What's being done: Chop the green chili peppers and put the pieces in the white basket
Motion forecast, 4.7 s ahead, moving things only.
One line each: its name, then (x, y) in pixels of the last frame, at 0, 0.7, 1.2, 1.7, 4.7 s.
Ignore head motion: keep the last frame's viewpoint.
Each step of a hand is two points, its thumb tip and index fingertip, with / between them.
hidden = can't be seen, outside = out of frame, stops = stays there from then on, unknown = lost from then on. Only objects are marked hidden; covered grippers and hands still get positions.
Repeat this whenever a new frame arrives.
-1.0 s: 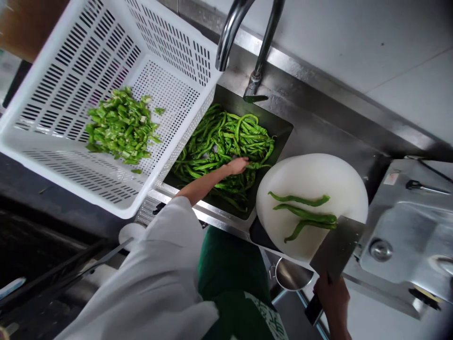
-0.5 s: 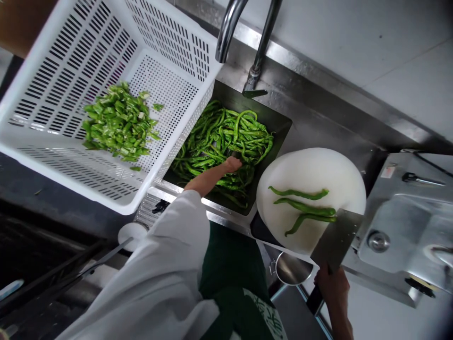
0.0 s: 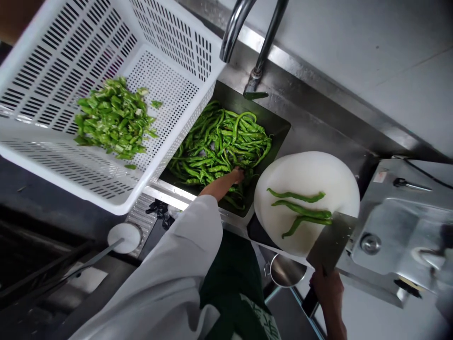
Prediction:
bunch of green chili peppers: hidden (221, 169) (217, 168) (236, 144) (256, 100)
metal faucet lever: (256, 95) (256, 95) (256, 95) (256, 95) (259, 87)
left hand: (248, 179)/(246, 179) (237, 150)/(232, 155) (235, 163)/(233, 158) (255, 144)/(247, 143) (269, 107)/(263, 105)
right hand: (316, 264)/(315, 267) (316, 261)/(312, 258) stops

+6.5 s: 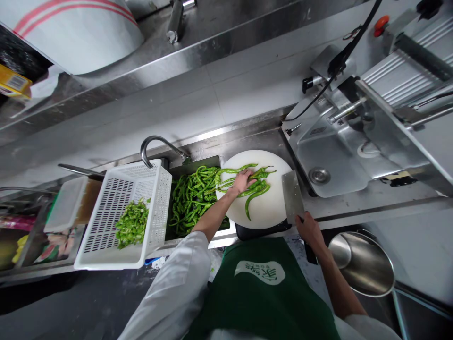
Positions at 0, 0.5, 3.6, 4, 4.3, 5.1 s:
steel cleaver: (294, 203) (293, 202) (269, 173) (267, 173) (292, 191) (299, 204)
hooked green chili pepper: hidden hidden (245, 161) (240, 158) (228, 162) (238, 174)
left hand: (254, 179)/(253, 175) (260, 174)/(259, 170) (252, 169)/(250, 166) (251, 171)/(246, 165) (239, 171)/(233, 171) (276, 170)/(274, 162)
right hand: (297, 216)/(300, 217) (299, 216)/(301, 218) (281, 187)/(279, 182) (281, 189)/(277, 184) (299, 210)/(300, 211) (306, 221)/(307, 223)

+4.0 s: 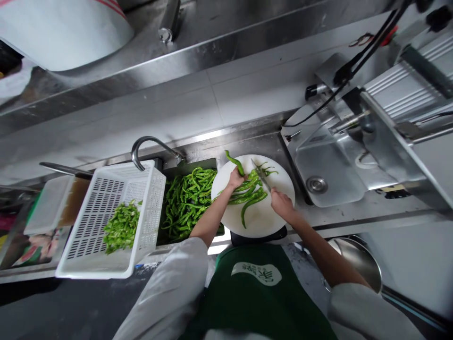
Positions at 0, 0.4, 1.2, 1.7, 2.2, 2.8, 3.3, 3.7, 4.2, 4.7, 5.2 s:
steel cleaver: (264, 181) (288, 201) (294, 214) (292, 204) (290, 199) (286, 203) stops
bunch of green chili peppers: (245, 187) (245, 187) (245, 187) (245, 187) (245, 187) (244, 193) (242, 193) (238, 191) (241, 193) (244, 194) (247, 202)
hooked green chili pepper: (236, 164) (224, 168) (234, 181) stops
green pepper stem ends: (268, 170) (268, 170) (270, 173) (205, 219) hidden hidden hidden hidden hidden hidden hidden
left hand: (248, 178)/(242, 172) (235, 178)/(229, 177) (273, 177)/(271, 170) (209, 215)/(210, 215) unknown
right hand: (277, 199)/(273, 193) (294, 221)/(296, 222) (301, 232)/(301, 233) (299, 221)/(302, 224) (296, 215)/(304, 214) (292, 218)/(294, 220) stops

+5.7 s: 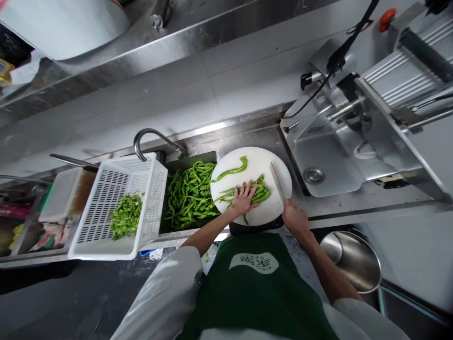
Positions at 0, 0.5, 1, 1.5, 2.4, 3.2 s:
steel cleaver: (278, 187) (268, 191) (276, 189) (264, 186) (263, 186) (268, 185)
left hand: (260, 205)/(258, 186) (263, 200)/(258, 182) (241, 174)/(243, 168) (265, 192)/(252, 175) (240, 200)/(246, 191) (258, 184)/(248, 172)
right hand: (287, 209)/(287, 208) (282, 215)/(279, 211) (289, 213)/(286, 209) (278, 208)/(275, 205) stops

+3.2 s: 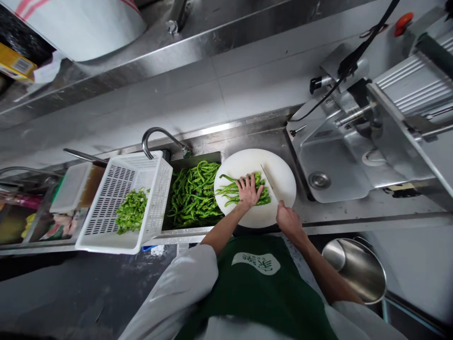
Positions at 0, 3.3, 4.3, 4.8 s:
steel cleaver: (271, 187) hidden (265, 208) (279, 209)
bunch of green chili peppers: (246, 190) (249, 198) (247, 199) (262, 201)
left hand: (261, 185)/(252, 173) (268, 201)/(259, 185) (257, 199)/(248, 184) (268, 203)/(259, 187)

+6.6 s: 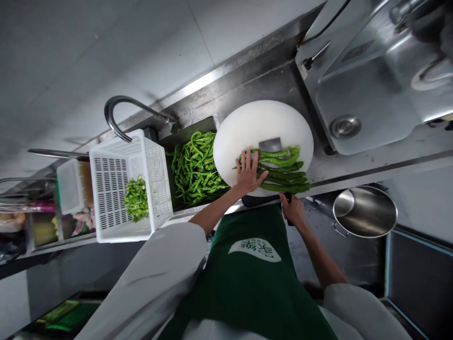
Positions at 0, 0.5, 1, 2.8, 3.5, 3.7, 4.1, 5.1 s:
steel cleaver: (273, 171) (270, 172) (267, 173) (251, 160) (245, 163) (245, 165) (279, 182) (284, 151)
bunch of green chili peppers: (275, 169) (273, 173) (272, 173) (269, 163) (265, 163) (265, 153) (245, 129) (253, 157)
left hand: (268, 171)/(257, 153) (264, 172)/(254, 154) (261, 173)/(252, 154) (277, 185)/(286, 150) (276, 181)/(295, 161) (276, 164)/(289, 144) (257, 137)/(257, 111) (272, 159)/(261, 136)
right hand: (281, 194)/(283, 202) (277, 195)/(280, 205) (273, 196)/(275, 203) (257, 185)/(258, 189) (252, 185)/(254, 188) (253, 185)/(254, 190) (301, 206)/(306, 210) (301, 178)/(307, 179)

